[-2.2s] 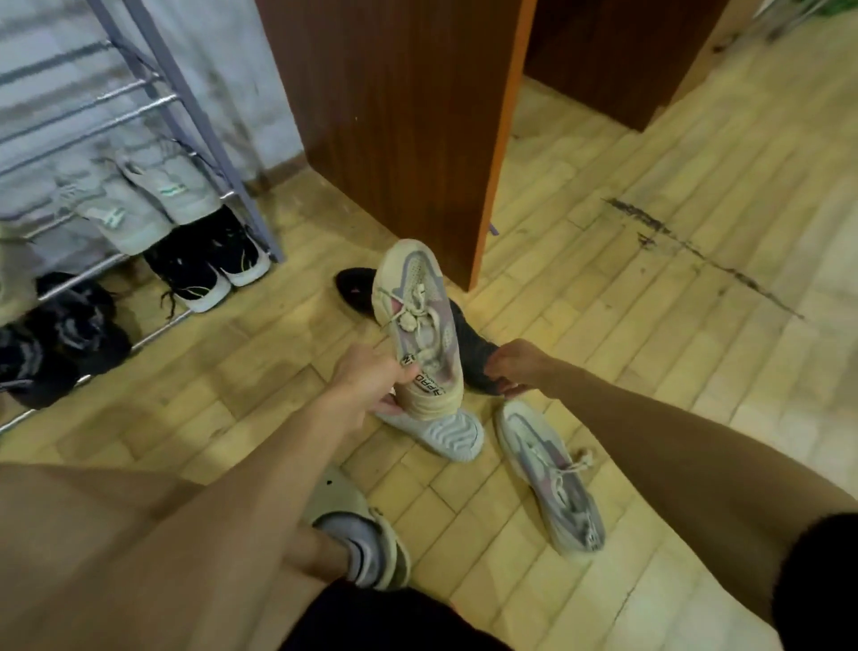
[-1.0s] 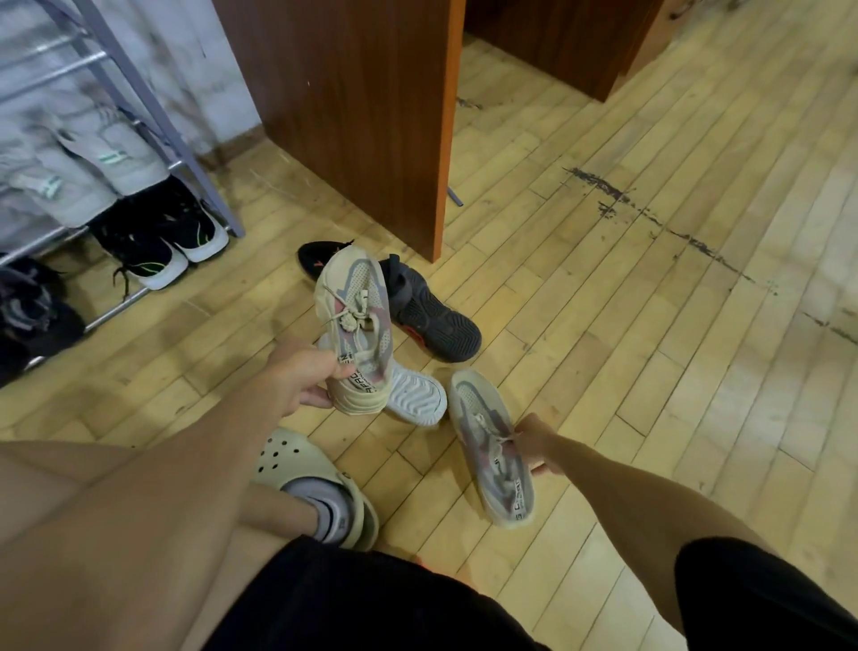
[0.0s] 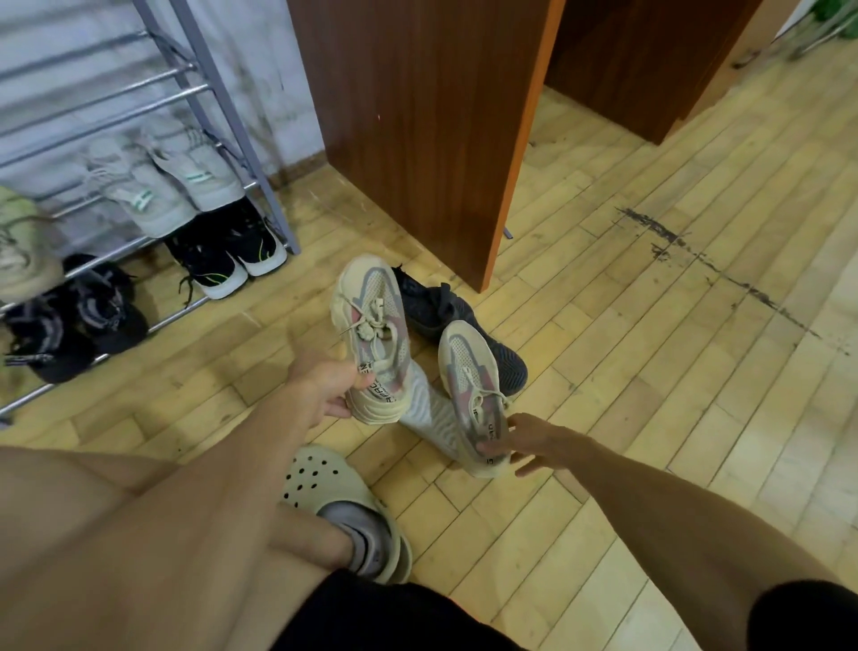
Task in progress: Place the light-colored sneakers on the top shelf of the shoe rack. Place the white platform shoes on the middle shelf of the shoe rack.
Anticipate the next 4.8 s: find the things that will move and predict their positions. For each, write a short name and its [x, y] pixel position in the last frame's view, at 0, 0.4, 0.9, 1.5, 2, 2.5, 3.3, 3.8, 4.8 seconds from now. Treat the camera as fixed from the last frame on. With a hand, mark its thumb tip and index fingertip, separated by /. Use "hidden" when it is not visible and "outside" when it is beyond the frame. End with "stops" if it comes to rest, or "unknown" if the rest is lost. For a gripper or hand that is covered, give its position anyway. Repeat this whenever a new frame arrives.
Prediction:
beige sneaker with grey and pink trim: [374, 338] [335, 322] [210, 261] [53, 141] [51, 99] [39, 95] stops
beige sneaker with grey and pink trim: [473, 396] [476, 392] [300, 255] [116, 98] [91, 50] [112, 64] stops
white platform shoe: [428, 409] [428, 409] [428, 409] [428, 409] [428, 409] [428, 409] [428, 409] [405, 405] [237, 258]
left hand: [377, 384]/[361, 376] [346, 370]/[323, 362] [224, 306]/[213, 310] [52, 177]/[41, 178] [22, 88]/[18, 112] [39, 97]/[54, 130] [374, 350]/[372, 348] [358, 357]/[363, 354] [239, 272]/[246, 272]
right hand: [475, 448]/[489, 437] [502, 445]/[502, 434] [341, 308]/[335, 293] [154, 149]/[160, 140] [111, 55]/[124, 55] [187, 86]/[195, 94] [450, 399]/[464, 394] [440, 434]/[435, 408] [270, 275]/[286, 294]

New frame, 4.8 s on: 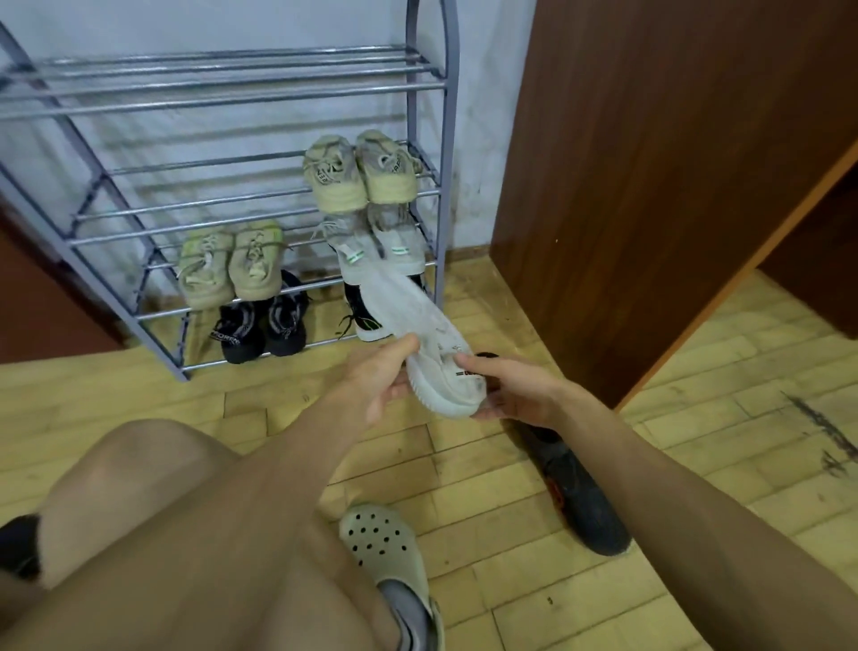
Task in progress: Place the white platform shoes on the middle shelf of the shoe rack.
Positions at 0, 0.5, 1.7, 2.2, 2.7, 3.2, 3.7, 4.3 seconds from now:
white platform shoe: [422, 336] [298, 194] [24, 642] [22, 646] [56, 643] [102, 625] [100, 631] outside
left hand: [421, 349]/[424, 349] [239, 236]/[241, 248] outside outside outside outside outside outside
right hand: [447, 362]/[445, 376] [327, 249]/[351, 245] [62, 640]/[119, 594] [58, 643]/[106, 602] outside/[127, 600] [127, 637]/[162, 596] [124, 645]/[155, 600] outside

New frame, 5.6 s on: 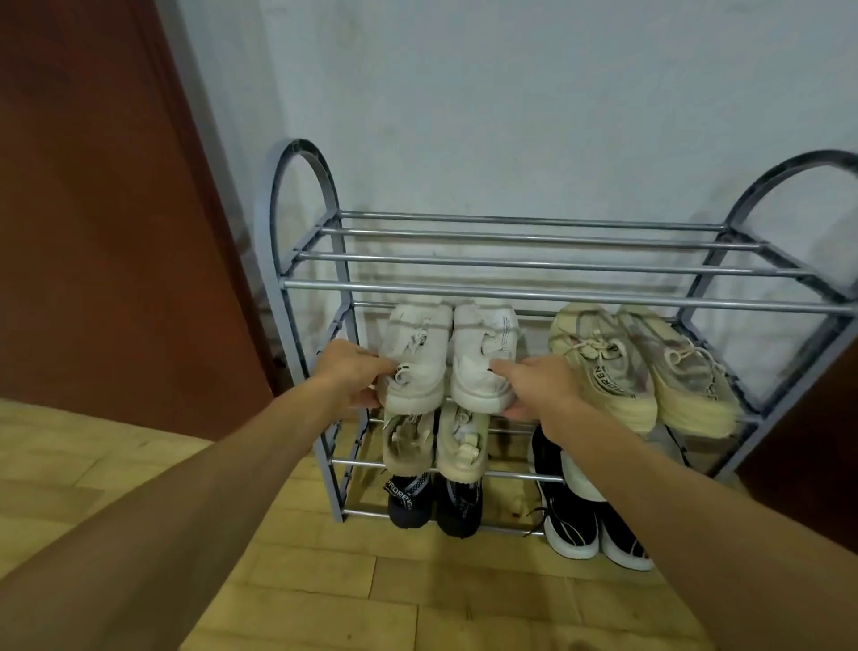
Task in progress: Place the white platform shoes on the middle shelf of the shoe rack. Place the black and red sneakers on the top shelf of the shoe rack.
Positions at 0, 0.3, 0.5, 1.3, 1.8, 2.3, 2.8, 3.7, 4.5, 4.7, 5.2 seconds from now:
left hand: [402, 371]/[394, 374] [393, 371]/[393, 378] [373, 399]/[374, 404] outside outside outside outside outside outside outside outside
right hand: [488, 364]/[495, 376] [495, 381]/[499, 396] [498, 412]/[508, 411] outside outside outside outside outside outside outside outside

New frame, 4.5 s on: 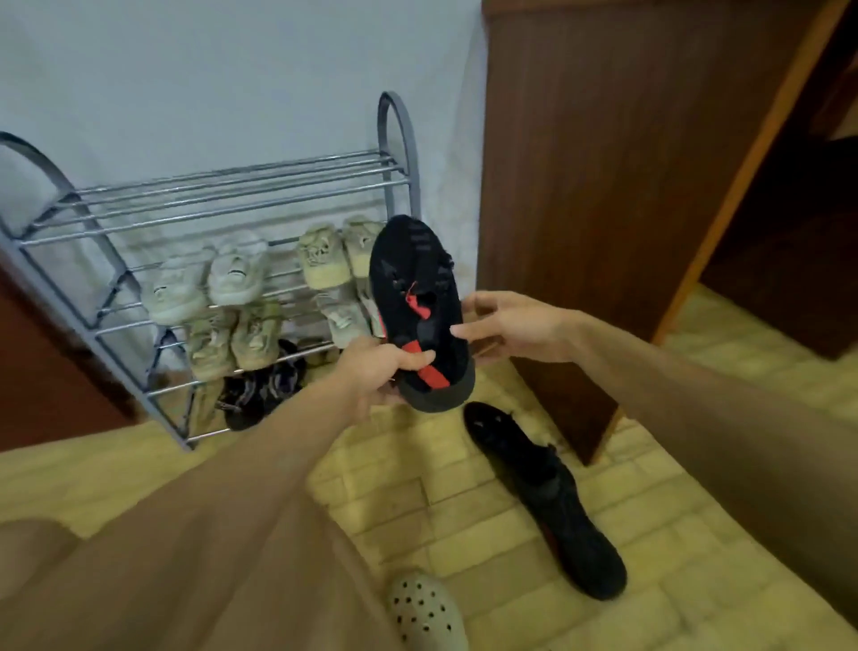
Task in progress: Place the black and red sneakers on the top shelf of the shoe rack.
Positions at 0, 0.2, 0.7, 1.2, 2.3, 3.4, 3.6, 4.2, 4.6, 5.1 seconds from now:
black and red sneaker: [420, 311] [481, 369] [492, 468] [465, 480] [457, 501] [354, 345] [277, 273] [301, 147] [306, 171] [310, 171]
black and red sneaker: [574, 533] [574, 533] [574, 533] [577, 528] [556, 555] [469, 353] [405, 268] [362, 136] [361, 161] [367, 166]
left hand: [437, 360]/[427, 352] [495, 413]/[482, 406] [502, 500]/[487, 492] [470, 509]/[458, 503] [463, 531]/[446, 530] [365, 389]/[353, 379] [294, 320]/[282, 307] [307, 165]/[297, 163] [306, 170]/[293, 189] [337, 182]/[331, 192]
right hand: [450, 332]/[442, 323] [506, 370]/[497, 379] [612, 550]/[621, 548] [591, 585]/[626, 579] [563, 613]/[594, 605] [500, 406]/[507, 388] [444, 323]/[447, 311] [383, 157]/[388, 157] [377, 167]/[386, 181] [424, 242]/[427, 240]

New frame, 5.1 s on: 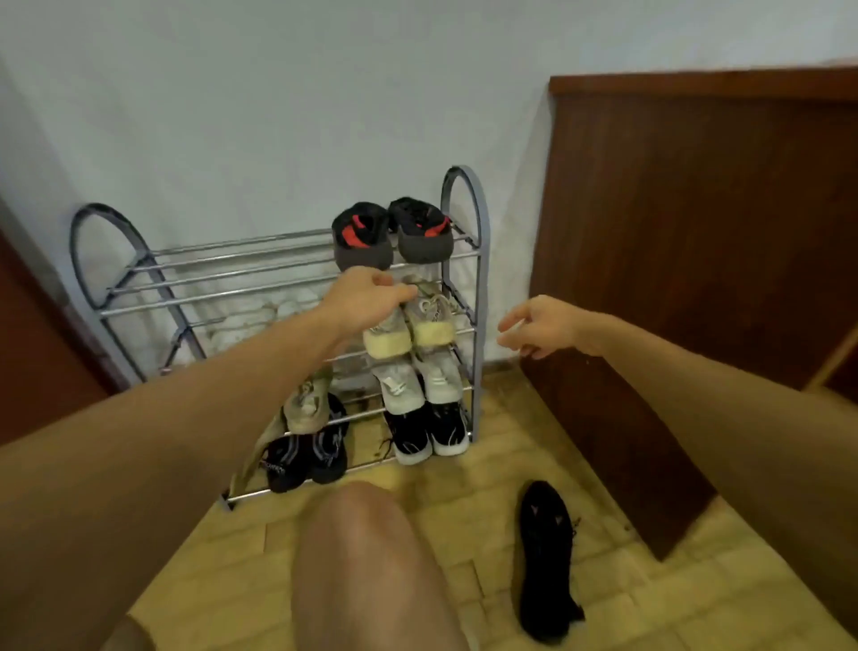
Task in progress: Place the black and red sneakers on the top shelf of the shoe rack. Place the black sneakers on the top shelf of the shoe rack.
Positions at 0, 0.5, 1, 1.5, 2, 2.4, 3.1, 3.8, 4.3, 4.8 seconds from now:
black sneaker with orange toe marks: [546, 560] [546, 560] [551, 600] [504, 501] [377, 314] [201, 347] outside outside outside outside
left hand: [419, 287]/[408, 292] [529, 554]/[511, 534] [478, 619]/[465, 596] [504, 575]/[473, 548] [378, 450]/[350, 417] [43, 549]/[39, 493] outside outside outside outside
right hand: [499, 344]/[498, 337] [569, 546]/[575, 525] [561, 646]/[572, 649] [544, 585]/[537, 578] [404, 437]/[416, 405] [90, 508]/[114, 485] outside outside outside outside

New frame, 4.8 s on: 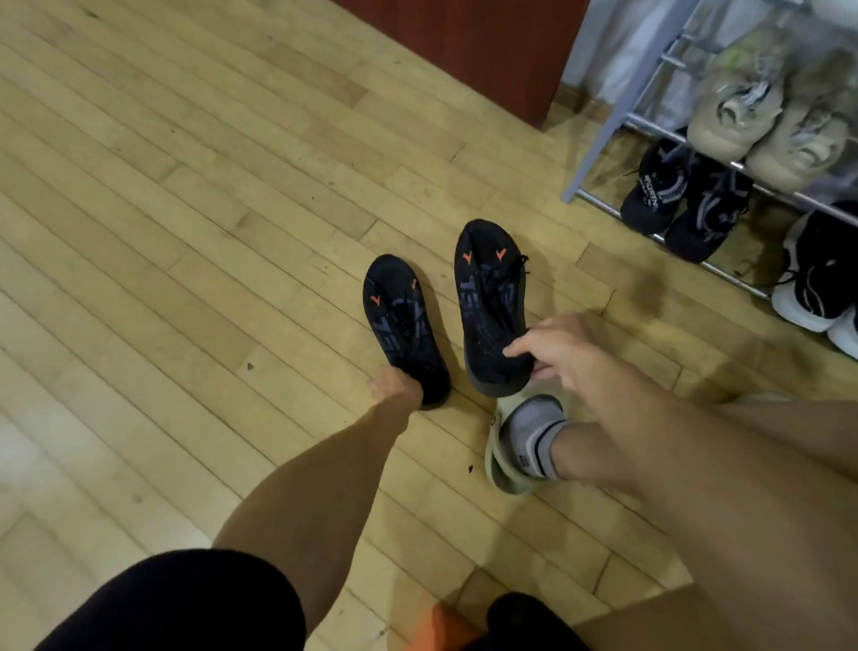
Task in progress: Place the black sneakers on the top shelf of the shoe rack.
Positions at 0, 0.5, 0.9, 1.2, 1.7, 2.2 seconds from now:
black sneaker with orange toe marks: [492, 307] [495, 292] outside hidden outside outside
black sneaker with orange toe marks: [405, 329] [407, 319] outside hidden hidden hidden
left hand: [401, 377]/[389, 379] [421, 357]/[415, 360] [497, 92]/[493, 90] outside outside outside
right hand: [498, 356]/[512, 345] [516, 336]/[528, 322] [722, 73]/[734, 46] unknown

